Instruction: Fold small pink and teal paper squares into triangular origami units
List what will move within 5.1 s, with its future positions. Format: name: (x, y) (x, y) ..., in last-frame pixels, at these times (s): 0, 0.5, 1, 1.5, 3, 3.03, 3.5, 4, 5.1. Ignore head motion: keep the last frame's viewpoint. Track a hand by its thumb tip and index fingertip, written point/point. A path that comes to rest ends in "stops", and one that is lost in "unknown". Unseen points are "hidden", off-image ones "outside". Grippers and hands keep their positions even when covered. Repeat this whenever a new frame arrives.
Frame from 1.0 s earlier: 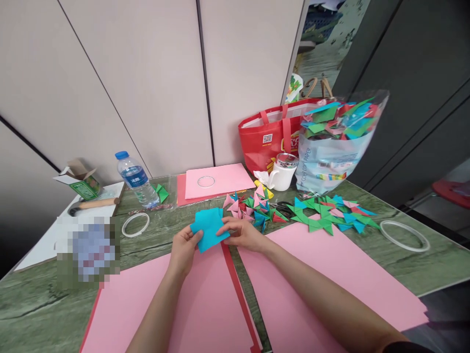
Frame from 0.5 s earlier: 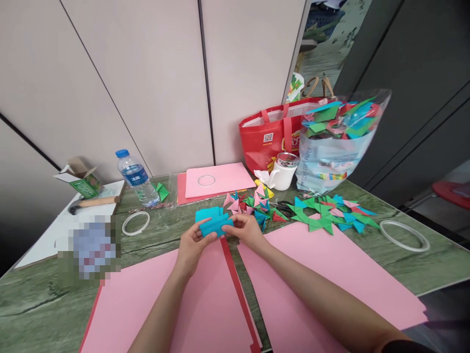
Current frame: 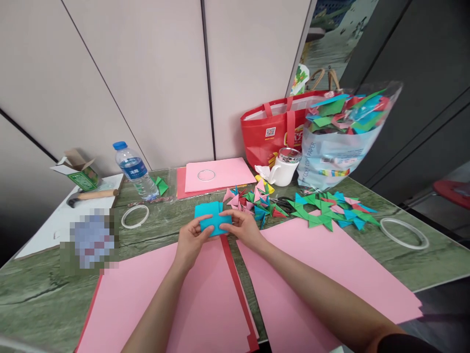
left hand: (215, 227)/(213, 215) (217, 227)/(214, 219) (217, 226)/(214, 219) (218, 228)/(216, 219) (218, 228)/(217, 221) (218, 228)/(217, 221) (219, 229)/(218, 221) (220, 229)/(217, 221) (224, 236)/(217, 216)
right hand: (220, 227)/(219, 216) (221, 225)/(221, 216) (222, 224)/(222, 219) (221, 225)/(218, 221) (221, 225)/(222, 221) (221, 225)/(222, 221) (221, 225)/(218, 221) (222, 223)/(220, 224) (222, 224)/(221, 226)

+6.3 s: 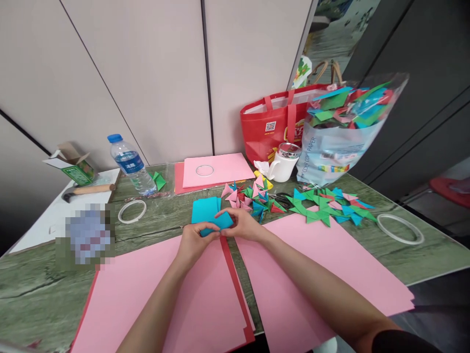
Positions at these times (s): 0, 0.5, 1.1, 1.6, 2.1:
teal paper square: (219, 224) (215, 221) (216, 223) (215, 209) (211, 215)
left hand: (221, 233)/(221, 232) (218, 231)/(217, 229) (219, 233)/(220, 226) (214, 221)/(206, 205) (211, 219)/(202, 205)
right hand: (222, 233)/(215, 218) (226, 224)/(220, 209) (222, 222)/(224, 206) (227, 208)/(230, 205) (215, 233)/(214, 214)

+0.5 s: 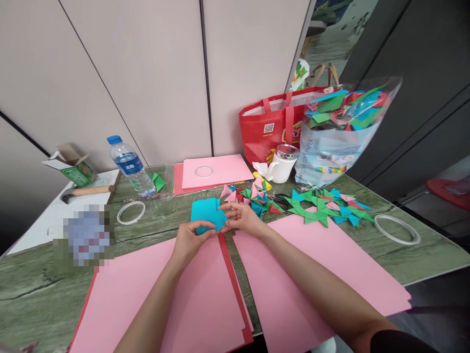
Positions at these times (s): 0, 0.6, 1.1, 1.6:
teal paper square: (214, 222) (215, 224) (214, 210) (210, 216)
left hand: (217, 231)/(216, 230) (218, 234)/(219, 227) (213, 222)/(205, 206) (210, 219)/(202, 206)
right hand: (225, 225)/(219, 210) (221, 223)/(223, 207) (226, 208)/(229, 206) (214, 234)/(213, 215)

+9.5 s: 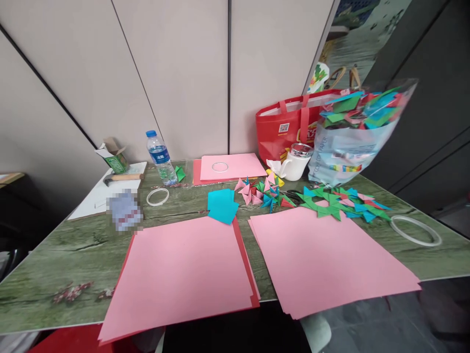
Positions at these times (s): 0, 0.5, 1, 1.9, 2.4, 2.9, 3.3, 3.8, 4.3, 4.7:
teal paper square: (224, 212) (224, 212) (224, 213) (224, 216) (219, 221) (222, 219) stops

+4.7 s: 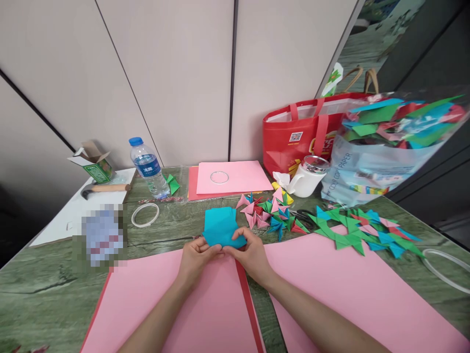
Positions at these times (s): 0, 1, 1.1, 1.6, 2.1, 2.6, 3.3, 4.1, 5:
left hand: (223, 246)/(222, 241) (223, 248)/(223, 247) (223, 249)/(222, 249) (219, 245)/(221, 241) (211, 240)/(198, 217) (216, 245)/(219, 233) (217, 243)/(219, 231) (225, 250)/(222, 233) (225, 251)/(224, 238)
right hand: (226, 247)/(235, 241) (224, 249)/(228, 236) (225, 250)/(228, 235) (229, 248)/(229, 230) (229, 244)/(224, 247) (233, 244)/(222, 240) (225, 246)/(228, 246) stops

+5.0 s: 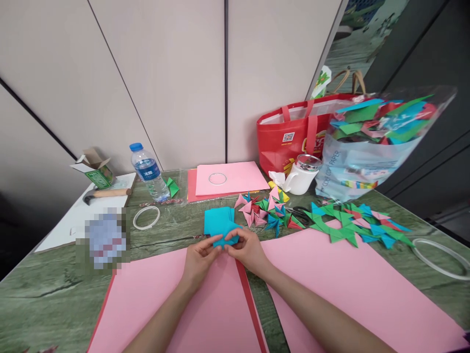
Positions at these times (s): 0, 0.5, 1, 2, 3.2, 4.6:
teal paper square: (227, 236) (222, 232) (223, 239) (219, 243) (224, 236) (223, 236)
left hand: (224, 248)/(223, 236) (219, 244)/(218, 234) (215, 243)/(214, 231) (213, 242)/(214, 227) (222, 247)/(219, 228) (221, 246)/(216, 229)
right hand: (226, 246)/(226, 243) (235, 240)/(228, 237) (231, 248)/(221, 238) (223, 258)/(219, 250) (225, 242)/(232, 243) (225, 246)/(230, 238)

